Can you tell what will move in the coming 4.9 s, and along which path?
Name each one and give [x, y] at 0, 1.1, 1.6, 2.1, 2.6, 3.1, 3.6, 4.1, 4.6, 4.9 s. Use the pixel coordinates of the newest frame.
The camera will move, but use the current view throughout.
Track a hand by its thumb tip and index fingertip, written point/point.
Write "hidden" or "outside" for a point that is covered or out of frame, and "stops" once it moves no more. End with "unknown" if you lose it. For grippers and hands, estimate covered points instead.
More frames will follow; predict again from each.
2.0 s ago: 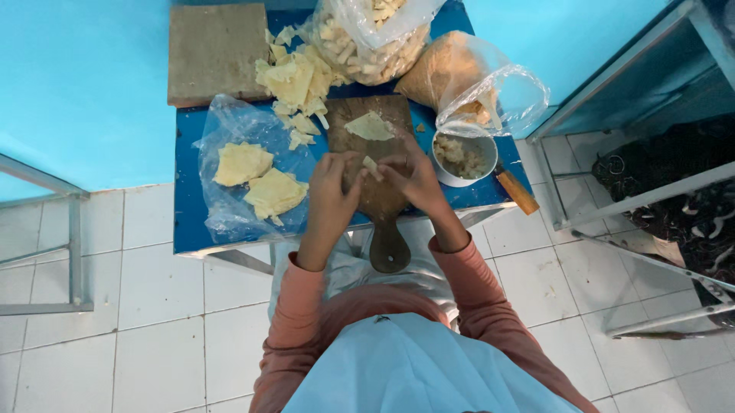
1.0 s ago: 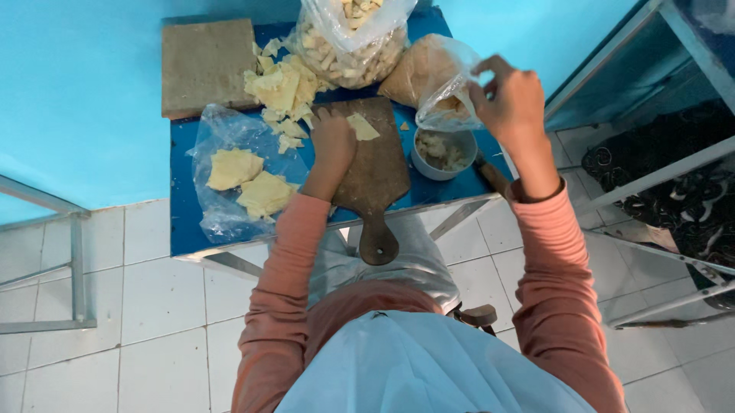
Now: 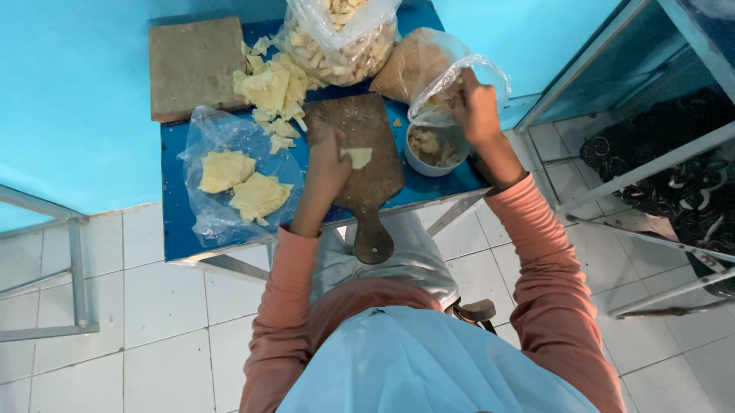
thin pastry wrapper piece: [357, 157] [355, 181] [356, 182] [358, 181] [356, 182] [360, 181] [362, 182] [356, 179] stops
white plastic spoon: [449, 99] [383, 178] [372, 176] [375, 175] [471, 108] [467, 101] stops
left hand: [347, 151]/[343, 129] [341, 186]/[339, 173] [338, 183]/[337, 172] [342, 184]/[336, 169] [342, 191]/[338, 170] [348, 184]/[345, 175] [352, 187]/[353, 181] [353, 188]/[351, 174] [352, 194]/[354, 184] [355, 191]/[355, 184]
right hand: [457, 86]/[455, 74] [412, 172]/[414, 155] [396, 177]/[402, 162] [399, 175]/[403, 159] [496, 108]/[509, 85] [374, 189]/[379, 165] [381, 181]/[386, 151] [366, 188]/[369, 160] [367, 193]/[356, 165] [365, 191]/[361, 160]

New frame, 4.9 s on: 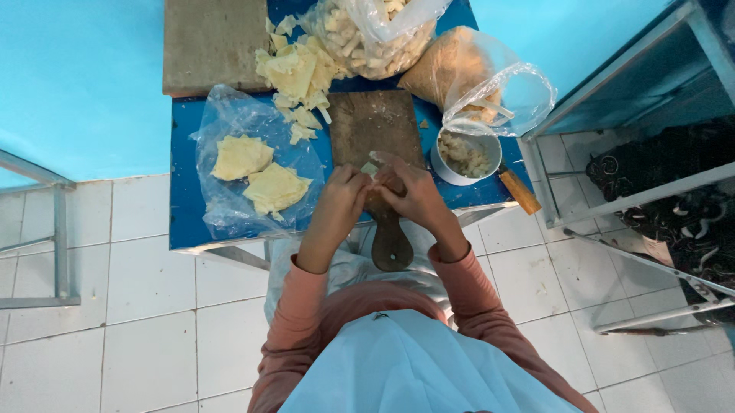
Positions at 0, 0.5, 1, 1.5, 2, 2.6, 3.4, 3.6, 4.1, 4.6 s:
thin pastry wrapper piece: [369, 172] [370, 175] [370, 172] [370, 170] [368, 168] [450, 98] hidden hidden hidden hidden
stack of yellow pastry wrappers: [276, 189] [276, 189] [276, 189] [276, 189] [276, 189] [276, 189] [271, 183] [283, 157] [357, 177] [360, 191]
left hand: [369, 189]/[369, 181] [362, 179]/[363, 175] [363, 185]/[366, 177] [360, 172]/[365, 164] [357, 170]/[358, 164] [305, 175]/[304, 163] [271, 221]/[264, 222] [271, 220]/[264, 221] [344, 187]/[350, 165] [356, 198]/[349, 172]
right hand: [378, 190]/[378, 158] [378, 179]/[382, 145] [379, 181]/[374, 145] [375, 179]/[372, 146] [380, 166]/[374, 133] [452, 106]/[494, 71] [282, 190]/[238, 166] [290, 170]/[265, 122] [359, 205]/[368, 163] [367, 195]/[381, 159]

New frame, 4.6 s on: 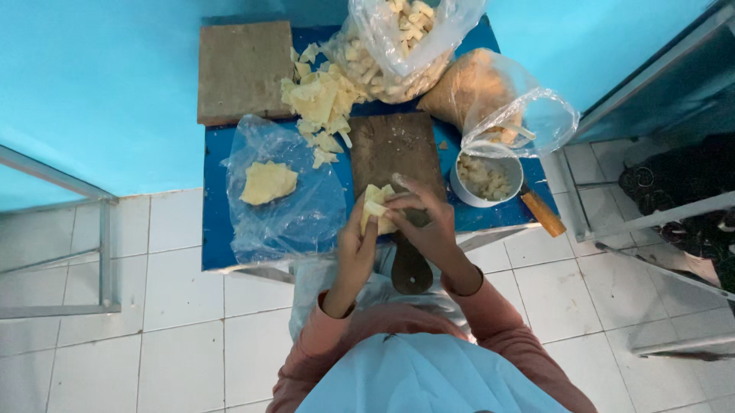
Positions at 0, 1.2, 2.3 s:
stack of yellow pastry wrappers: [380, 210] [377, 217] [389, 227]
left hand: [376, 216]/[369, 190] [368, 229]/[366, 206] [383, 229]/[382, 208]
right hand: [387, 213]/[401, 179] [385, 233]/[385, 206] [409, 202]/[415, 173]

